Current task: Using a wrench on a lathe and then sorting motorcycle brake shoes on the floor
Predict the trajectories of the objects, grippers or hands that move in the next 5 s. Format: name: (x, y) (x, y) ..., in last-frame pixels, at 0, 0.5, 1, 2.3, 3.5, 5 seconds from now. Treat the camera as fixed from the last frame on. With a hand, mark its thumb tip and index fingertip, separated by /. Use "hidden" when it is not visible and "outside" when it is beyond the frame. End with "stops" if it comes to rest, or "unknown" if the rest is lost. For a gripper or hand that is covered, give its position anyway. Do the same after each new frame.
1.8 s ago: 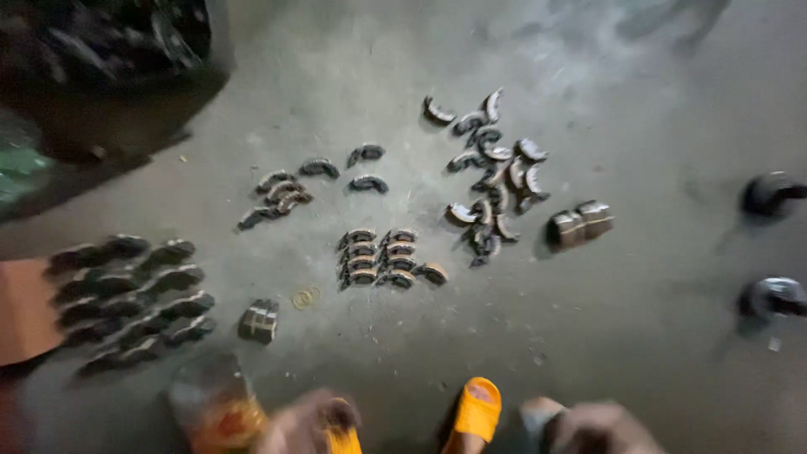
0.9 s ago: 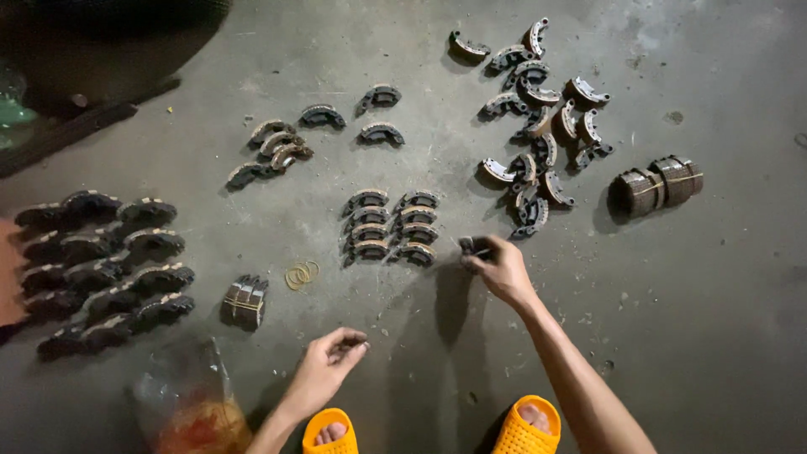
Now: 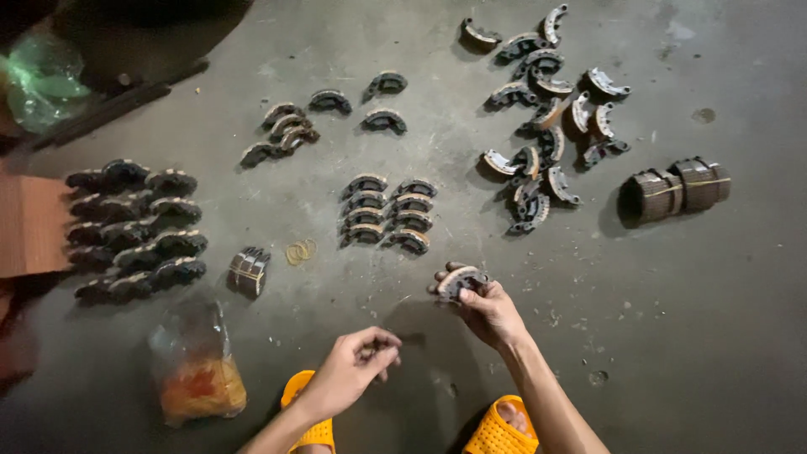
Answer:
curved brake shoe with orange lining: (462, 281) (435, 305) (426, 310) (426, 315) (445, 328) (503, 248)
left hand: (391, 355)/(400, 350) (403, 316)/(411, 309) (392, 321)/(397, 323) (394, 329)/(393, 328) (442, 355)/(423, 329) (410, 264)/(405, 208)
right hand: (461, 294)/(452, 271) (435, 322)/(437, 289) (449, 339)/(447, 297) (446, 339)/(441, 304) (448, 346)/(435, 306) (525, 246)/(530, 229)

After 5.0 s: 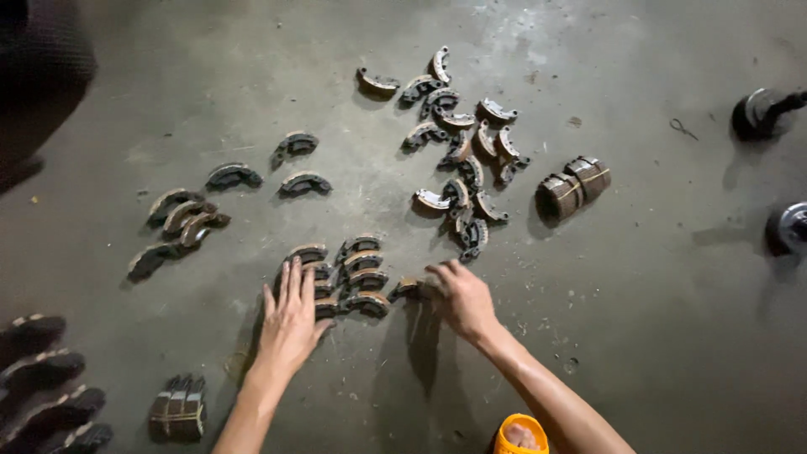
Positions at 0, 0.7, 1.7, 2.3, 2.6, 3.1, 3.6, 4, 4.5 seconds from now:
curved brake shoe with orange lining: (411, 290) (372, 315) stops
curved metal brake shoe: (455, 193) (392, 252) (341, 182) (281, 138) (249, 169) (244, 152) stops
dark curved brake shoe: (305, 183) (305, 183) (305, 183) (305, 183) (305, 183) (266, 212) (202, 206) (188, 219) (192, 204)
left hand: (328, 323)/(309, 268) (353, 298)/(366, 289) (301, 330)/(269, 271) (307, 333)/(276, 281) (308, 341)/(274, 287) (257, 337)/(203, 298) (263, 348)/(203, 309) (250, 347)/(195, 299) (223, 340)/(171, 295)
right hand: (429, 284)/(430, 266) (401, 265)/(384, 227) (340, 193)/(349, 175) (300, 132)/(293, 126) (279, 156)/(261, 150) (279, 215)/(270, 196) (224, 201)/(190, 181) (212, 235)/(197, 208) (416, 243)/(414, 220)

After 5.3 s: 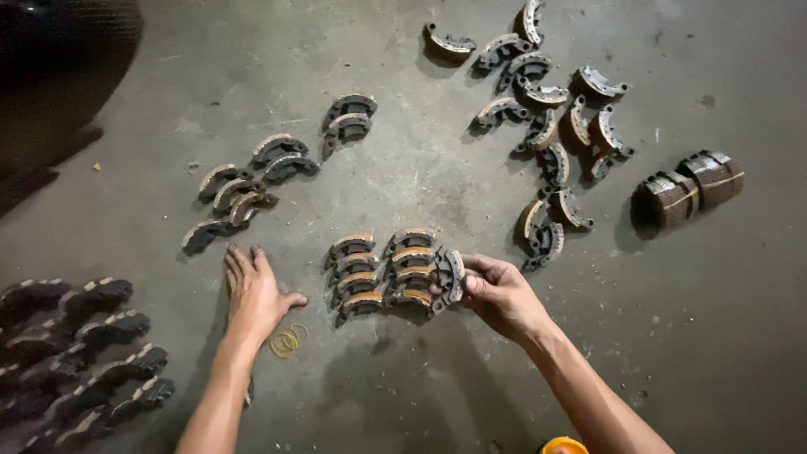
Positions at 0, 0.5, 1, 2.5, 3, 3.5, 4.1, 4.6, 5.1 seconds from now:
shiny silver brake shoe: (449, 277) (421, 295) (418, 299) (403, 140) stops
curved metal brake shoe: (501, 112) (501, 112) (501, 112) (527, 105) (476, 152) (393, 264) (395, 62) (358, 83) (358, 83)
curved metal brake shoe: (448, 44) (448, 44) (448, 44) (448, 44) (448, 44) (448, 44) (448, 44) (471, 54) (428, 146)
left hand: (302, 301)/(253, 250) (429, 320)/(427, 294) (407, 310)/(414, 285) (304, 312)/(278, 259) (339, 268)/(339, 240) (376, 277)/(377, 279) (298, 309)/(273, 246) (296, 319)/(277, 259) (294, 313)/(281, 255)
right hand: (461, 278)/(445, 257) (423, 319)/(431, 277) (461, 287)/(451, 264) (510, 124)/(490, 97) (470, 175)/(483, 137) (404, 284)/(394, 247) (409, 87)/(413, 75) (471, 73)/(471, 50) (453, 152)/(432, 134)

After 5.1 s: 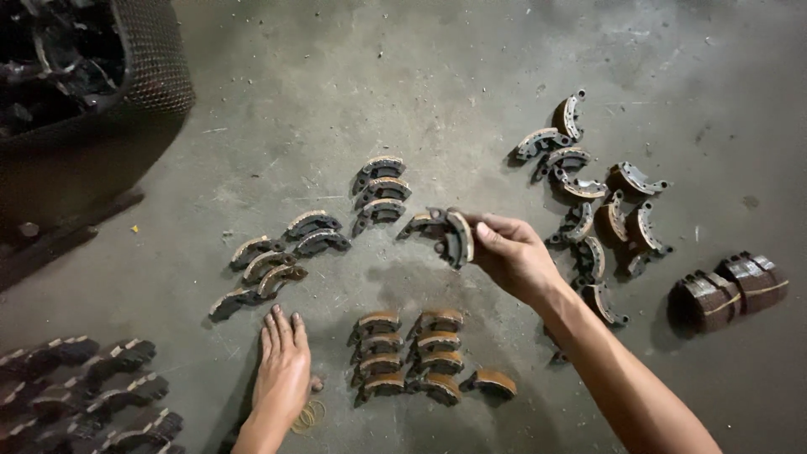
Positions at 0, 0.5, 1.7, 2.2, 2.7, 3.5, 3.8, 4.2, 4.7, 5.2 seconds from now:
curved metal brake shoe: (458, 238) (470, 252) (444, 201) stops
curved brake shoe with orange lining: (538, 141) (538, 141) (541, 141) (500, 262) (528, 301) (492, 346) stops
curved brake shoe with brown lining: (575, 224) (575, 224) (575, 224) (575, 224) (575, 224) (565, 215) (520, 289) (476, 330) (448, 347) (436, 375)
left hand: (309, 376)/(297, 317) (306, 373)/(287, 312) (302, 378)/(287, 315) (304, 374)/(285, 315) (307, 370)/(284, 308) (303, 366)/(281, 307) (312, 360)/(287, 297) (314, 357)/(291, 295) (315, 357)/(292, 293) (311, 351)/(291, 291)
right hand: (478, 233)/(455, 211) (467, 260)/(467, 238) (516, 147)/(519, 140) (487, 274)/(489, 231) (505, 305)/(503, 283) (533, 220)/(544, 220) (491, 293)/(489, 249) (470, 328)/(458, 287) (434, 350)/(437, 317) (437, 382)/(421, 353)

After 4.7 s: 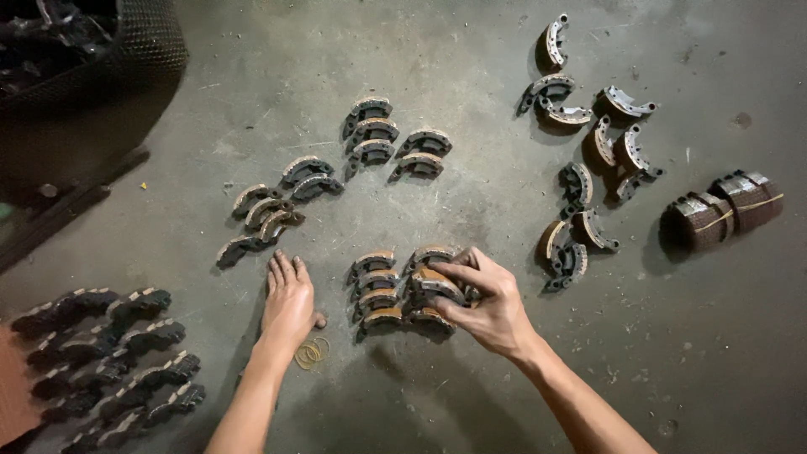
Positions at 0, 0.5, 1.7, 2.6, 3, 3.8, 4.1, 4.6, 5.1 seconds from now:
curved brake shoe with brown lining: (436, 286) (430, 324) (479, 276) stops
curved brake shoe with brown lining: (554, 240) (554, 240) (505, 206) (401, 286) (429, 243) (413, 128) stops
curved metal brake shoe: (547, 88) (547, 88) (547, 88) (547, 88) (547, 88) (522, 123) (518, 119) (421, 218) (394, 245)
left hand: (320, 323)/(296, 262) (316, 318)/(295, 259) (305, 335)/(279, 275) (314, 342)/(287, 280) (312, 341)/(288, 281) (295, 336)/(280, 279) (302, 337)/(284, 280) (309, 331)/(283, 272) (314, 329)/(286, 269)
right hand: (429, 302)/(431, 270) (433, 335)/(419, 310) (513, 227)/(503, 207) (408, 304)/(403, 264) (418, 247)/(428, 226) (528, 131)/(529, 108) (521, 122)/(536, 118) (437, 228)/(406, 214) (398, 262)/(386, 233)

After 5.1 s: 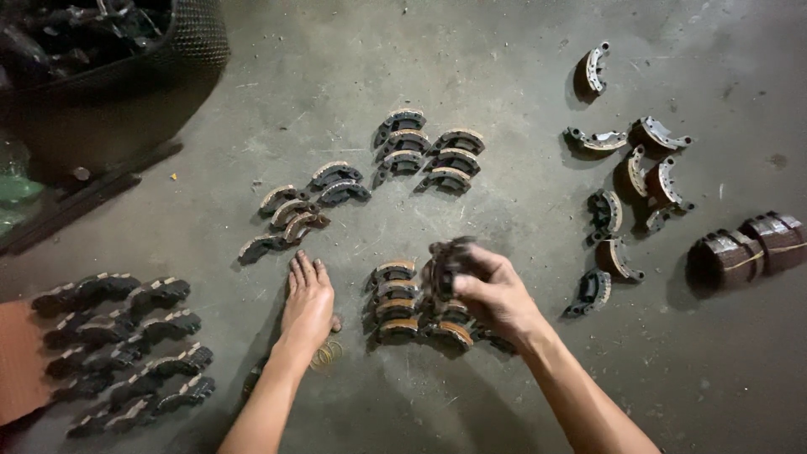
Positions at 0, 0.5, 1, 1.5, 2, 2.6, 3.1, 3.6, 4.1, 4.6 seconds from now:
curved metal brake shoe: (448, 267) (428, 271) (500, 238) (535, 242) (507, 279) stops
curved brake shoe with orange lining: (607, 212) (607, 212) (607, 212) (607, 212) (631, 215) (518, 266) (493, 270) (524, 257) (508, 260) (508, 260)
rusty brown brake shoe: (634, 173) (634, 173) (634, 173) (634, 173) (634, 173) (634, 173) (634, 173) (634, 173) (612, 178) (480, 219)
left hand: (334, 327)/(316, 262) (334, 324)/(314, 260) (332, 323)/(315, 257) (330, 324)/(313, 256) (329, 312)/(317, 251) (335, 313)/(321, 248) (336, 316)/(321, 251) (328, 307)/(316, 247) stops
right hand: (447, 285)/(435, 250) (429, 295)/(438, 260) (502, 247)/(512, 239) (531, 252)/(538, 248) (606, 223)/(634, 222) (511, 282)/(507, 245) (488, 286)/(491, 251) (539, 264)/(538, 254) (608, 188)/(617, 175) (467, 230)/(482, 210)

